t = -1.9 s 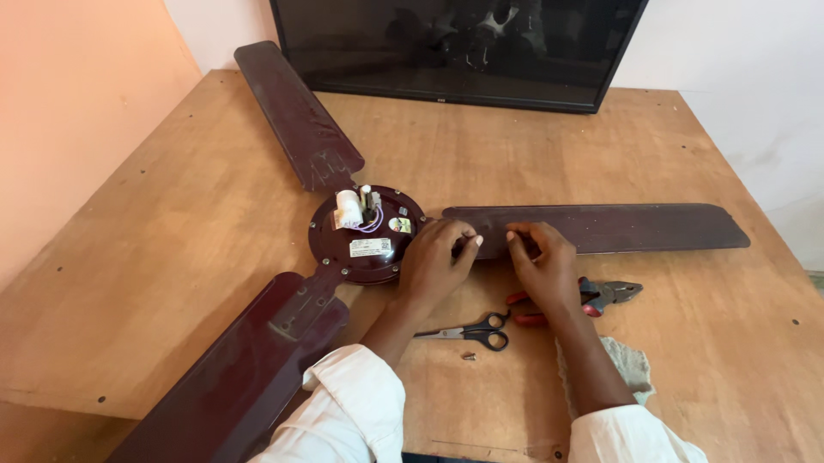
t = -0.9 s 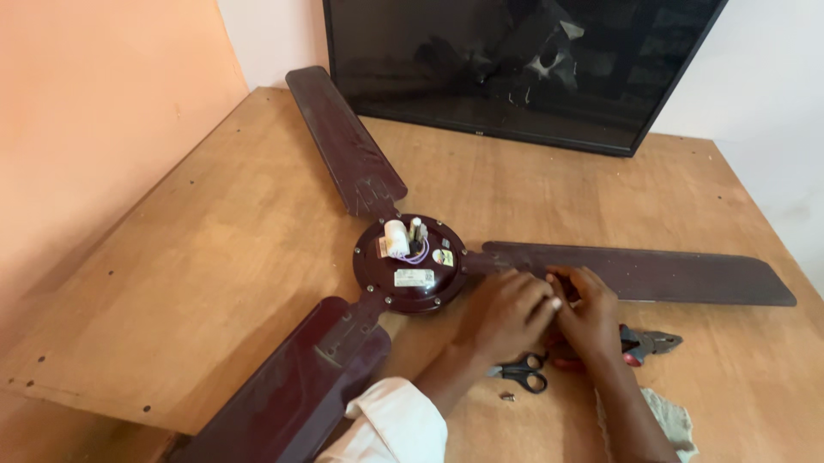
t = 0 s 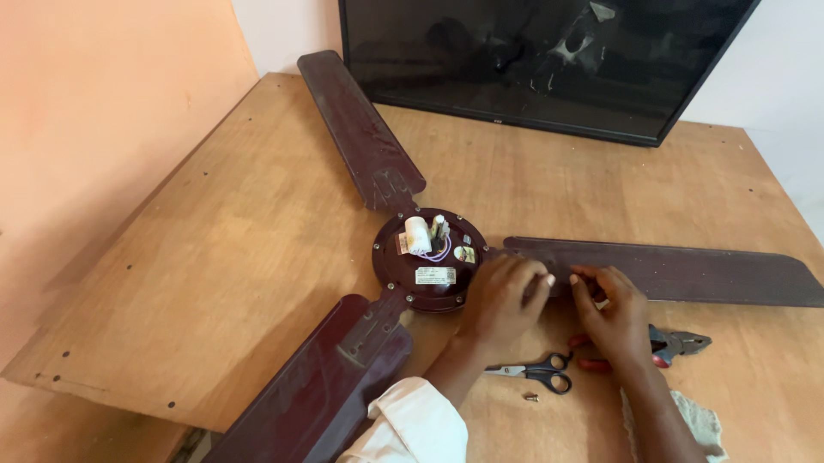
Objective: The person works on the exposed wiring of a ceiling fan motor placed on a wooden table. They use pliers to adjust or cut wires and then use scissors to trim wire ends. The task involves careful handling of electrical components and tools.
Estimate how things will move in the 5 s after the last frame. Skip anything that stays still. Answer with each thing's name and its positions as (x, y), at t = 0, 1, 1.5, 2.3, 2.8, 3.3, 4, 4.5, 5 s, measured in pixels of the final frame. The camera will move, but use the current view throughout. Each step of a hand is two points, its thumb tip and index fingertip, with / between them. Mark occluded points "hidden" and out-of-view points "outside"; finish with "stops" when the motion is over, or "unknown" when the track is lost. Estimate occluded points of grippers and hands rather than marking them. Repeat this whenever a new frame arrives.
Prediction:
black-handled scissors: (530, 372) (517, 371) (509, 360) (608, 311) (782, 393) (803, 403) stops
small metal screw: (530, 397) (530, 397) (530, 397) (530, 397) (530, 397) (530, 397) (537, 396) (535, 339) (487, 262)
left hand: (549, 277)/(542, 275) (463, 261)/(472, 239) (455, 269)/(471, 240) (461, 270)/(478, 245) (476, 268)/(484, 246) (479, 270)/(483, 249) (475, 271)/(480, 252) stops
right hand: (575, 279)/(578, 266) (512, 392)/(509, 361) (498, 367)/(499, 353) (636, 331)/(611, 310) (779, 396)/(772, 388) (613, 394)/(602, 369) (553, 406)/(541, 392) (543, 355)/(536, 334) (499, 268)/(493, 256)

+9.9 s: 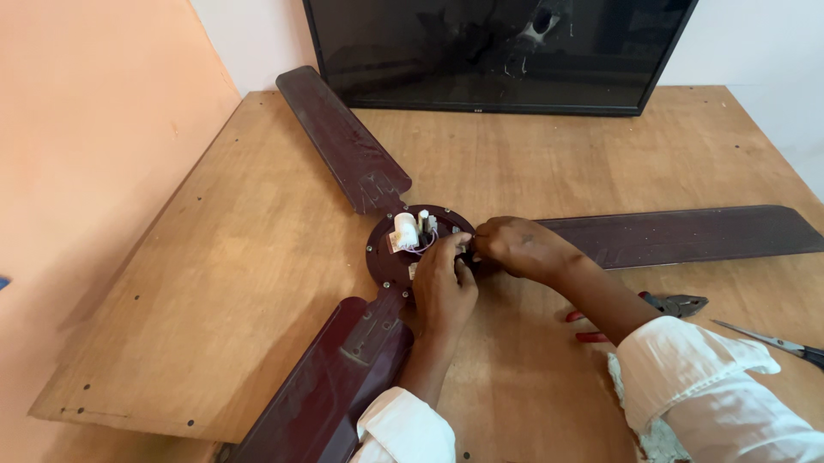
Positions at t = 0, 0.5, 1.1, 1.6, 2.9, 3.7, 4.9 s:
left hand: (459, 261)/(464, 235) (459, 260)/(464, 234) (459, 263)/(465, 236) (458, 262)/(465, 236) (468, 258)/(465, 234) (471, 261)/(479, 243) (455, 264)/(452, 223)
right hand: (483, 259)/(481, 251) (481, 254)/(484, 248) (485, 258)/(479, 252) (475, 253)/(480, 247) (509, 293)/(490, 233) (507, 289)/(484, 237) (483, 255)/(478, 252)

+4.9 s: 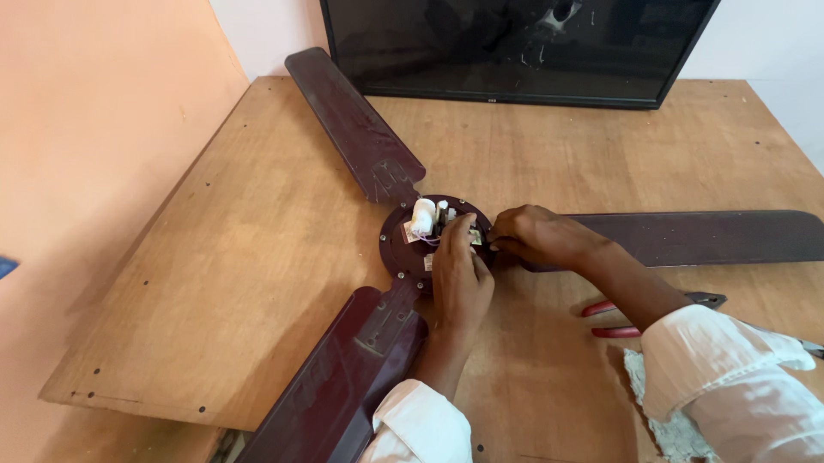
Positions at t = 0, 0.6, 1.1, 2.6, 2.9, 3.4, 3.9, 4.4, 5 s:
red-handled pliers: (615, 319) (615, 319) (615, 319) (625, 299) (610, 302) (602, 284) (588, 266) (566, 313) (558, 281)
left hand: (470, 255)/(469, 214) (474, 255)/(472, 215) (476, 258)/(473, 218) (523, 255)/(521, 243) (540, 273)/(532, 283) (535, 273)/(544, 276) (501, 242)/(526, 245) (513, 249)/(526, 257) (502, 240)/(514, 236)
right hand: (499, 247)/(494, 244) (498, 248)/(503, 245) (504, 250)/(491, 239) (630, 296)/(642, 246) (689, 311)/(708, 273) (684, 305)/(692, 263) (655, 303)/(659, 261) (589, 357)/(586, 349) (566, 313)/(558, 308)

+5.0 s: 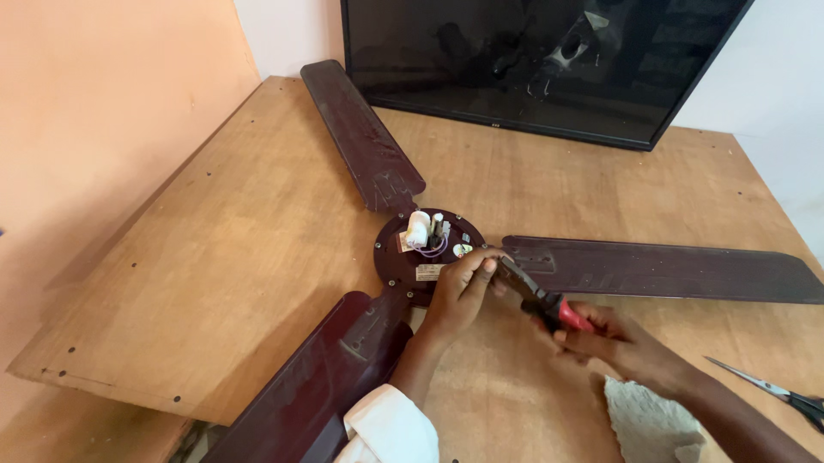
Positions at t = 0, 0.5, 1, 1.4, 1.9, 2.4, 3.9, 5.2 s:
red-handled pliers: (546, 305) (554, 264) (545, 258) (545, 254) (524, 293) (543, 265) (548, 277) (550, 253)
left hand: (495, 259)/(507, 257) (484, 274)/(486, 238) stops
right hand: (552, 337)/(544, 332) (574, 287)/(563, 233) (561, 277)/(550, 235) (569, 265)/(547, 222) (542, 325)/(558, 299) (561, 278)/(557, 243) (571, 293)/(572, 257) (576, 249)/(559, 220)

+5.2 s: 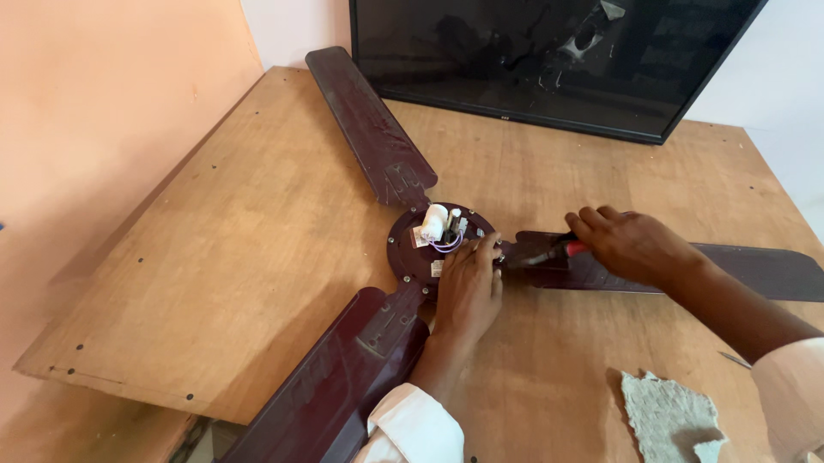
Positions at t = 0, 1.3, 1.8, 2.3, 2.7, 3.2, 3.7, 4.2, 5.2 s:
red-handled pliers: (561, 250) (535, 214) (533, 221) (532, 229) (536, 235) (536, 243) (552, 236) (555, 239) (556, 269)
right hand: (589, 246)/(571, 216) (567, 195)/(513, 172) (553, 204)/(507, 178) (548, 215)/(518, 194) (575, 243)/(584, 218) (580, 256)/(596, 238) (584, 237)/(560, 199) (575, 252)/(558, 204) (568, 281)/(589, 261)

